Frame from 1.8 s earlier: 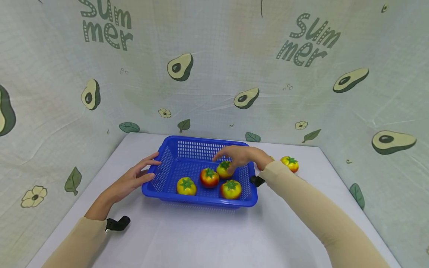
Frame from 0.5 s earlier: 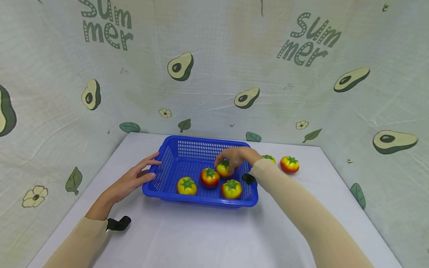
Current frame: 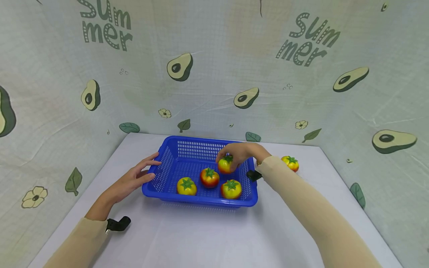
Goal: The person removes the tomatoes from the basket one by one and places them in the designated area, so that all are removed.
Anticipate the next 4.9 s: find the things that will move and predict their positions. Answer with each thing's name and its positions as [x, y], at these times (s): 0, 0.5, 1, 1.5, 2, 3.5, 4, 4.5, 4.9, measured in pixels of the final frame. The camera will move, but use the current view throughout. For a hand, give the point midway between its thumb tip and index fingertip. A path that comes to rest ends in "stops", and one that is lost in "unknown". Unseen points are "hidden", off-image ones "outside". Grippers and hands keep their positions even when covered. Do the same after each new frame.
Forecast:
yellow-red tomato with green stem: [227, 165] [232, 158] [247, 152] [271, 149] [289, 152] [311, 160] [312, 164] stops
right hand: [224, 168] [231, 160] [246, 154] [269, 151] [286, 154] [310, 163] [310, 167] stops

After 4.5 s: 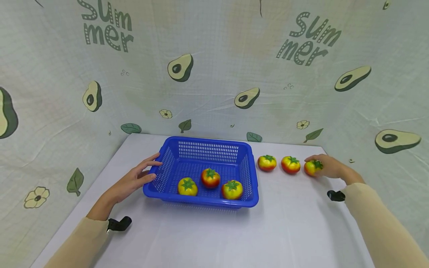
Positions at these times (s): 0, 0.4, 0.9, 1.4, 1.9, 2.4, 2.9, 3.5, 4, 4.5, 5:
right hand: [313, 169] [313, 168] [314, 168] [314, 166] [312, 160] [294, 151] [268, 147] [235, 152] [218, 163] [211, 171] [209, 176]

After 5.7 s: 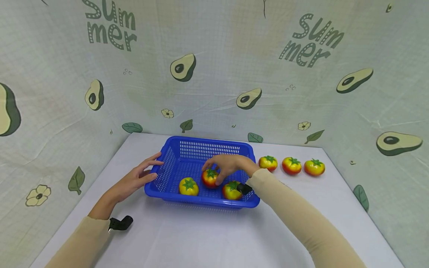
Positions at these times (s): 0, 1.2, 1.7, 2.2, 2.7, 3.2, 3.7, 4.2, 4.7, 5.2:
red-yellow tomato with green stem: [211, 178] [214, 173] [222, 167] [237, 162] [255, 159] [267, 163] [274, 166] [276, 170] [276, 177] [275, 181]
right hand: [209, 179] [212, 176] [220, 169] [236, 164] [255, 161] [267, 164] [275, 168] [277, 172] [276, 180] [275, 183]

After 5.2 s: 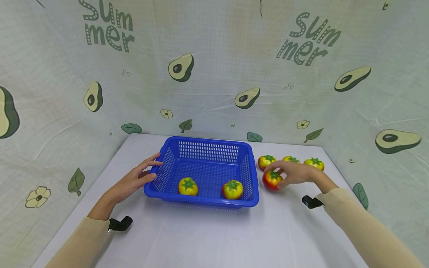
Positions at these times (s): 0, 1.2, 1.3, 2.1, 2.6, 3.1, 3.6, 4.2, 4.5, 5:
right hand: [273, 182] [273, 184] [274, 184] [276, 179] [266, 167] [246, 159] [221, 160] [199, 165] [193, 169] [190, 173]

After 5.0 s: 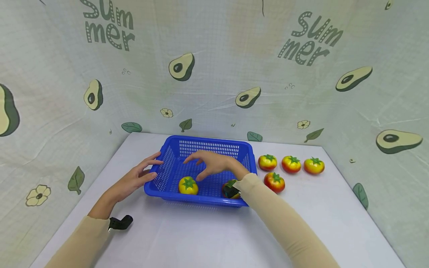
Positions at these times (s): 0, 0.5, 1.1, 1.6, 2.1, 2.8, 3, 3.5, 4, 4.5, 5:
yellow tomato with green stem: [188, 186] [188, 186] [188, 186] [188, 186] [188, 186] [188, 186] [189, 186] [190, 188] [191, 187] [190, 177] [189, 168]
right hand: [190, 173] [187, 177] [186, 180] [186, 184] [186, 187] [187, 188] [187, 189] [188, 190] [188, 189] [187, 178] [187, 168]

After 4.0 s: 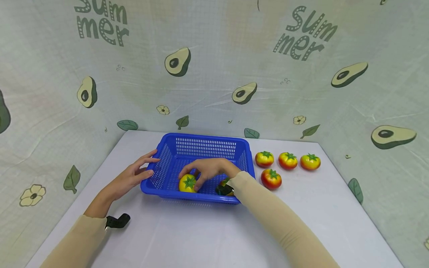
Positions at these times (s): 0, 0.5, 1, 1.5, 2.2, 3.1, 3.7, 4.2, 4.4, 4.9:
yellow tomato with green stem: [188, 184] [187, 174] [186, 165] [187, 157] [196, 149] [222, 150] [248, 152] [268, 158] [275, 160] [288, 167]
right hand: [185, 186] [184, 175] [184, 165] [185, 158] [194, 149] [222, 150] [250, 151] [270, 157] [277, 159] [290, 166]

